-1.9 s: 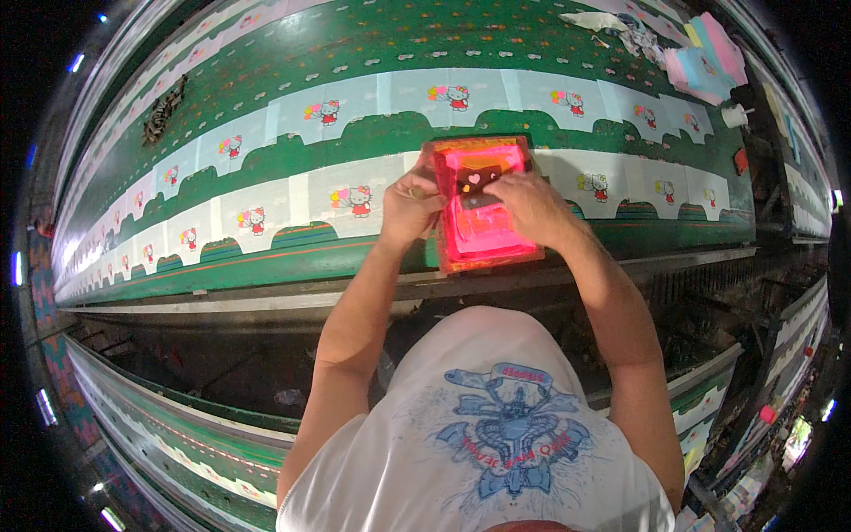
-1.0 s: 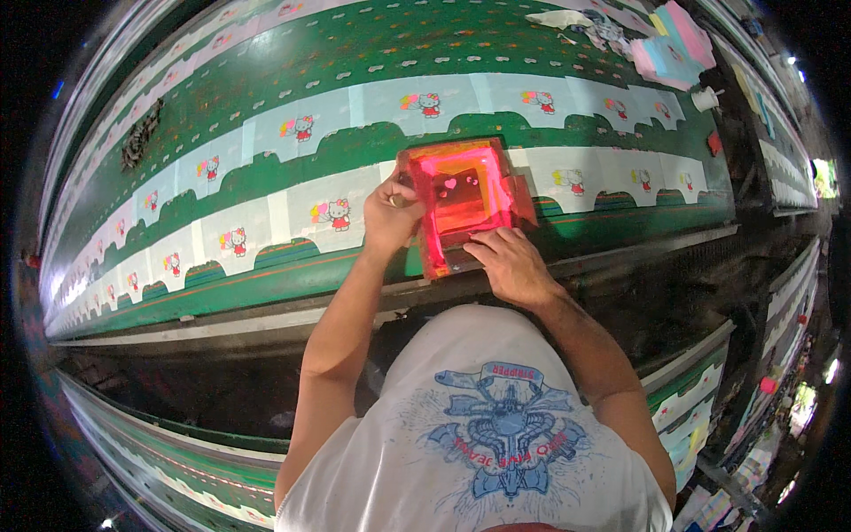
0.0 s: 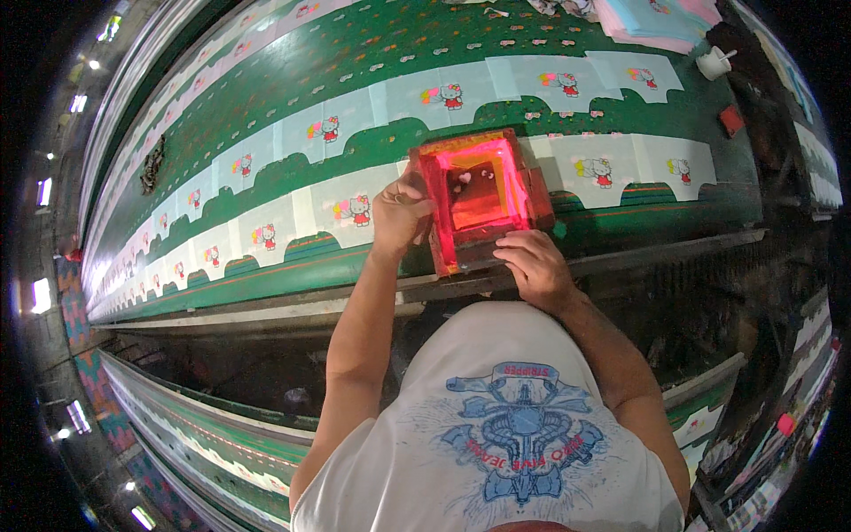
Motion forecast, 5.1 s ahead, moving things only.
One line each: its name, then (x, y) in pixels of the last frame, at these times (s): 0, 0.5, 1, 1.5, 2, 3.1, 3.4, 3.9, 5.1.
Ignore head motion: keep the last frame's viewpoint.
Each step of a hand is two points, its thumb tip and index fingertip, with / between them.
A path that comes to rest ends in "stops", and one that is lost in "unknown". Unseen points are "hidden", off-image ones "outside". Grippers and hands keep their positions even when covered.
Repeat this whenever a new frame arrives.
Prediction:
wooden printing screen with pink ink: (476, 199) (477, 202) (476, 204) (480, 200) (532, 189) (592, 190) (594, 187) (594, 191) (679, 180)
small dark squeegee: (485, 251) (490, 232) (473, 173) (481, 243) (539, 239) (610, 235) (610, 225) (589, 150) (685, 223)
left hand: (433, 204)/(418, 198) (435, 205)/(418, 199) (440, 205)/(423, 202) (442, 207)/(427, 204) (493, 192)/(480, 184) (555, 190)/(541, 183) (559, 188)/(545, 181) (557, 189)/(544, 181) (651, 181)/(645, 176)
right hand: (511, 263)/(499, 252) (510, 236)/(492, 221) (498, 178)/(472, 163) (502, 254)/(478, 235) (558, 251)/(550, 233) (627, 241)/(615, 223) (631, 227)/(614, 212) (612, 159)/(592, 140) (694, 234)/(691, 219)

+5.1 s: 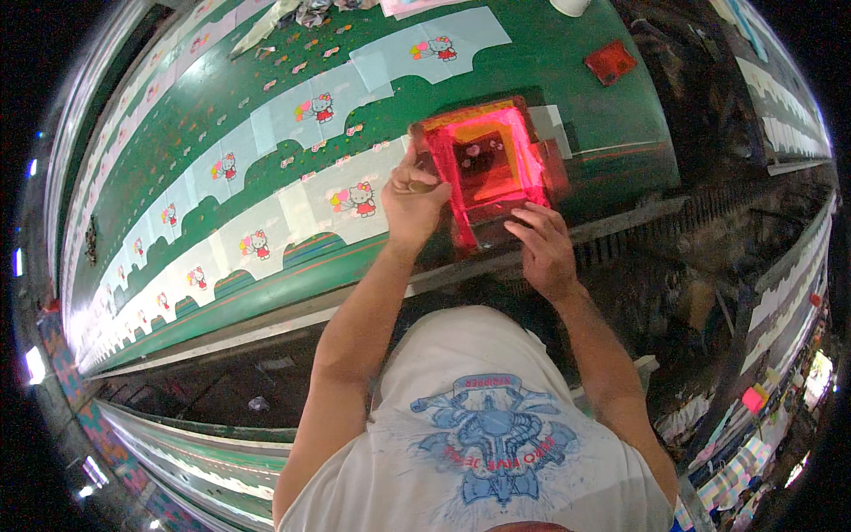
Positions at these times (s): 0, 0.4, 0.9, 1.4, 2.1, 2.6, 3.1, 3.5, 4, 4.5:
wooden printing screen with pink ink: (488, 173) (497, 171) (493, 172) (490, 171) (493, 173) (490, 171) (231, 241) (205, 380) (226, 449) (240, 471)
small dark squeegee: (500, 229) (511, 225) (508, 226) (503, 189) (500, 205) (503, 224) (280, 255) (233, 368) (235, 434) (240, 455)
small yellow rag: hidden hidden hidden hidden hidden hidden hidden hidden (265, 473) (283, 486)
left hand: (448, 183)/(430, 182) (451, 180)/(434, 178) (449, 182)/(433, 180) (452, 182)/(433, 181) (452, 181)/(436, 183) (449, 180)/(432, 180) (215, 296)/(204, 309) (219, 414)/(219, 424) (251, 461)/(257, 468) (267, 478)/(275, 484)
right hand: (521, 239)/(508, 222) (535, 234)/(523, 221) (529, 234)/(513, 216) (532, 187)/(508, 172) (515, 213)/(497, 192) (522, 248)/(509, 230) (485, 266)/(470, 254) (355, 287)/(339, 290) (247, 318)/(238, 333) (224, 369)/(224, 380)

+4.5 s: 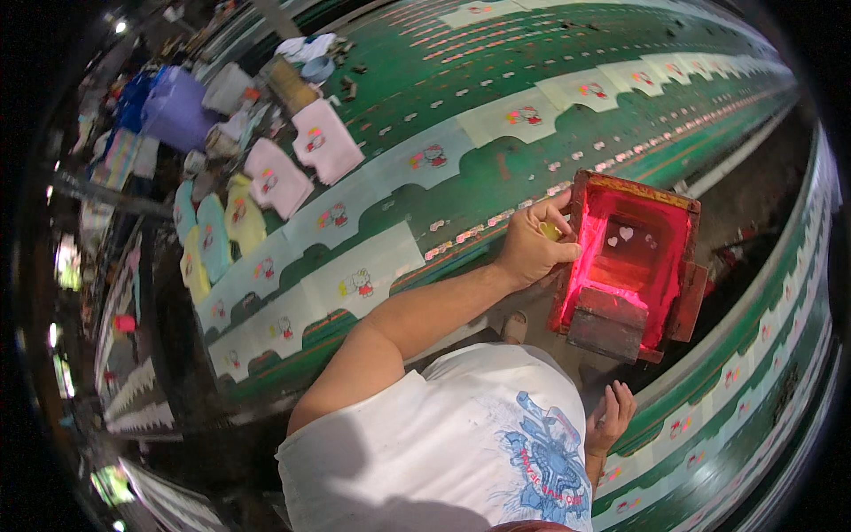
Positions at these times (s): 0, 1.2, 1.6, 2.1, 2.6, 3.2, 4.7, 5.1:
wooden printing screen with pink ink: (625, 266) (228, 396) (206, 469) (195, 489) (145, 437) (237, 413) (254, 413) (253, 414)
small dark squeegee: (608, 329) (306, 398) (242, 466) (222, 477) (171, 435) (260, 444) stops
small yellow rag: (549, 231) hidden hidden hidden hidden (211, 424) (225, 412) (225, 413)
left hand: (577, 251)/(564, 236) (229, 429)/(218, 438) (215, 493)/(214, 503) (215, 527)/outside (154, 477)/(155, 487) (223, 421)/(214, 420) (237, 414)/(229, 408) (237, 415)/(231, 410)
right hand: (606, 400)/(610, 389) outside (367, 485)/(343, 488) (338, 346)/(318, 348) (300, 380)/(282, 378) (343, 460)/(319, 451) (275, 460)/(252, 450) (271, 453)/(252, 439)

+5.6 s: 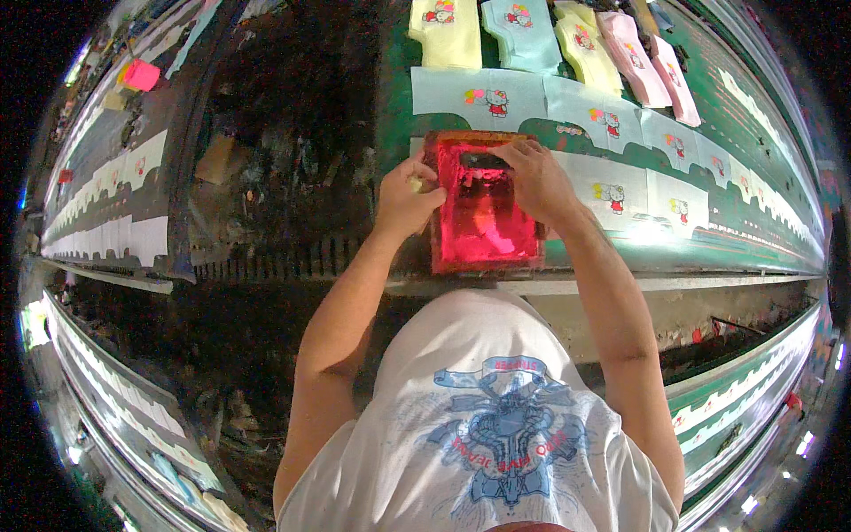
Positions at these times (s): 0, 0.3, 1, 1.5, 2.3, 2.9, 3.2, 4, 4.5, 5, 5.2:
wooden printing screen with pink ink: (484, 202) (486, 202) (522, 198) (610, 212) (592, 210) (600, 211) (599, 213) (636, 215) (681, 226) (669, 222) (669, 222)
small dark squeegee: (487, 161) (483, 222) (519, 254) (611, 257) (615, 257) (611, 188) (609, 227) (627, 264) (676, 261) (683, 261) (683, 256)
small yellow rag: (416, 184) (417, 183) (444, 184) (550, 189) (538, 190) (547, 189) (546, 194) (582, 195) (644, 199) stops
left hand: (440, 193)/(432, 175) (441, 194)/(436, 158) (477, 198)/(474, 170) (571, 204)/(568, 178) (558, 205)/(553, 178) (569, 202)/(565, 185) (569, 204)/(562, 185) (601, 204)/(600, 185) (657, 210)/(654, 196) stops
right hand: (515, 176)/(492, 150) (507, 239)/(483, 212) (538, 274)/(534, 254) (627, 274)/(628, 259) (627, 271)/(617, 251) (630, 199)/(616, 177) (620, 243)/(612, 216) (672, 266)/(673, 258) (698, 277)/(705, 266) (685, 278)/(687, 258) (689, 270)/(688, 250)

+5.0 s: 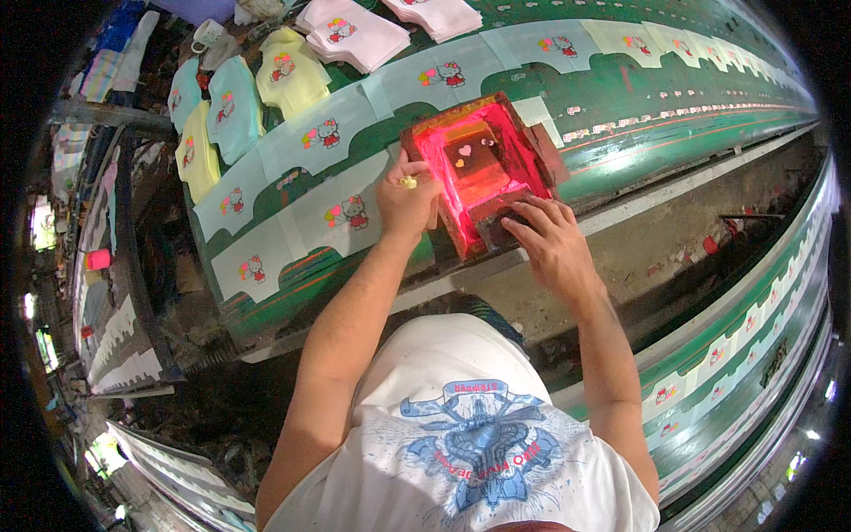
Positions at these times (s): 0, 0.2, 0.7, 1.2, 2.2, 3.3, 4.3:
wooden printing screen with pink ink: (481, 176) (479, 176) (483, 174) (481, 178) (400, 161) (196, 373) (168, 366)
small dark squeegee: (504, 223) (497, 220) (484, 159) (484, 176) (447, 206) (219, 365) (190, 361)
small yellow rag: (410, 182) (409, 184) (416, 180) (418, 182) (330, 204) hidden hidden
left hand: (439, 181)/(430, 166) (439, 178)/(430, 167) (436, 172)/(423, 153) (439, 177)/(422, 158) (356, 191)/(342, 177) (203, 411)/(198, 413) (180, 402)/(174, 406)
right hand: (526, 243)/(508, 218) (523, 230)/(500, 208) (510, 165)/(481, 152) (500, 183)/(474, 164) (555, 167)/(566, 137) (150, 465)/(128, 427) (162, 328)/(157, 307)

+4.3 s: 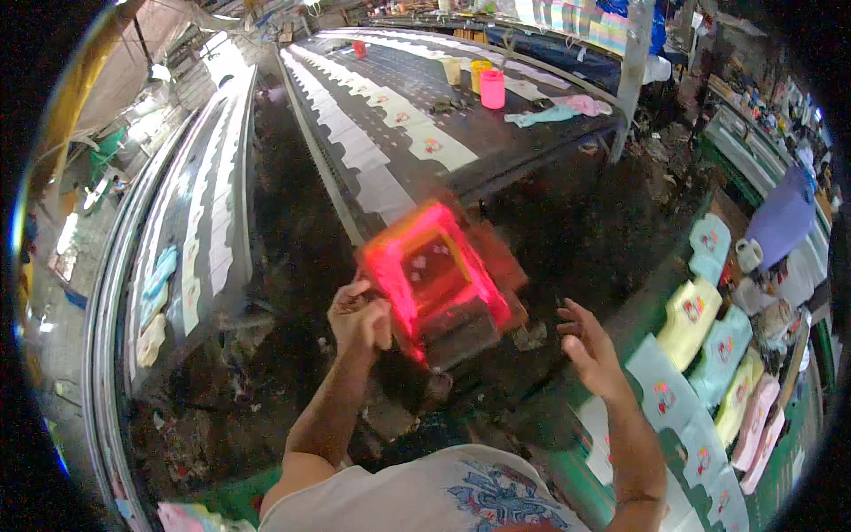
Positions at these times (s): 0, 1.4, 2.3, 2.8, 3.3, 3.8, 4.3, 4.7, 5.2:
wooden printing screen with pink ink: (436, 282) (580, 198) (673, 148) (702, 116) (708, 105) (690, 103) (657, 82) (608, 60) (562, 52)
small dark squeegee: (464, 336) (567, 234) (665, 170) (694, 128) (700, 112) (688, 112) (666, 96) (620, 71) (576, 61)
pink ink jar with stirring stick: (493, 89) (493, 89) (492, 80) (582, 90) (664, 105) (654, 94) (625, 54) (603, 63) (595, 70)
small yellow rag: hidden (514, 152) (497, 117) stops
left hand: (377, 301)/(363, 284) (518, 133)/(517, 132) (498, 95)/(480, 84) (579, 104)/(561, 94) (667, 118)/(663, 112) (660, 104)/(648, 97) (629, 65)/(612, 58) (609, 70)/(591, 66) (592, 70)/(580, 70)
right hand: (563, 342)/(567, 304) (598, 232)/(599, 237) (692, 168)/(684, 170) (713, 132)/(711, 137) (716, 116)/(719, 121) (703, 112)/(703, 116) (675, 90)/(674, 94) (627, 65)/(623, 71) (578, 52)/(575, 57)

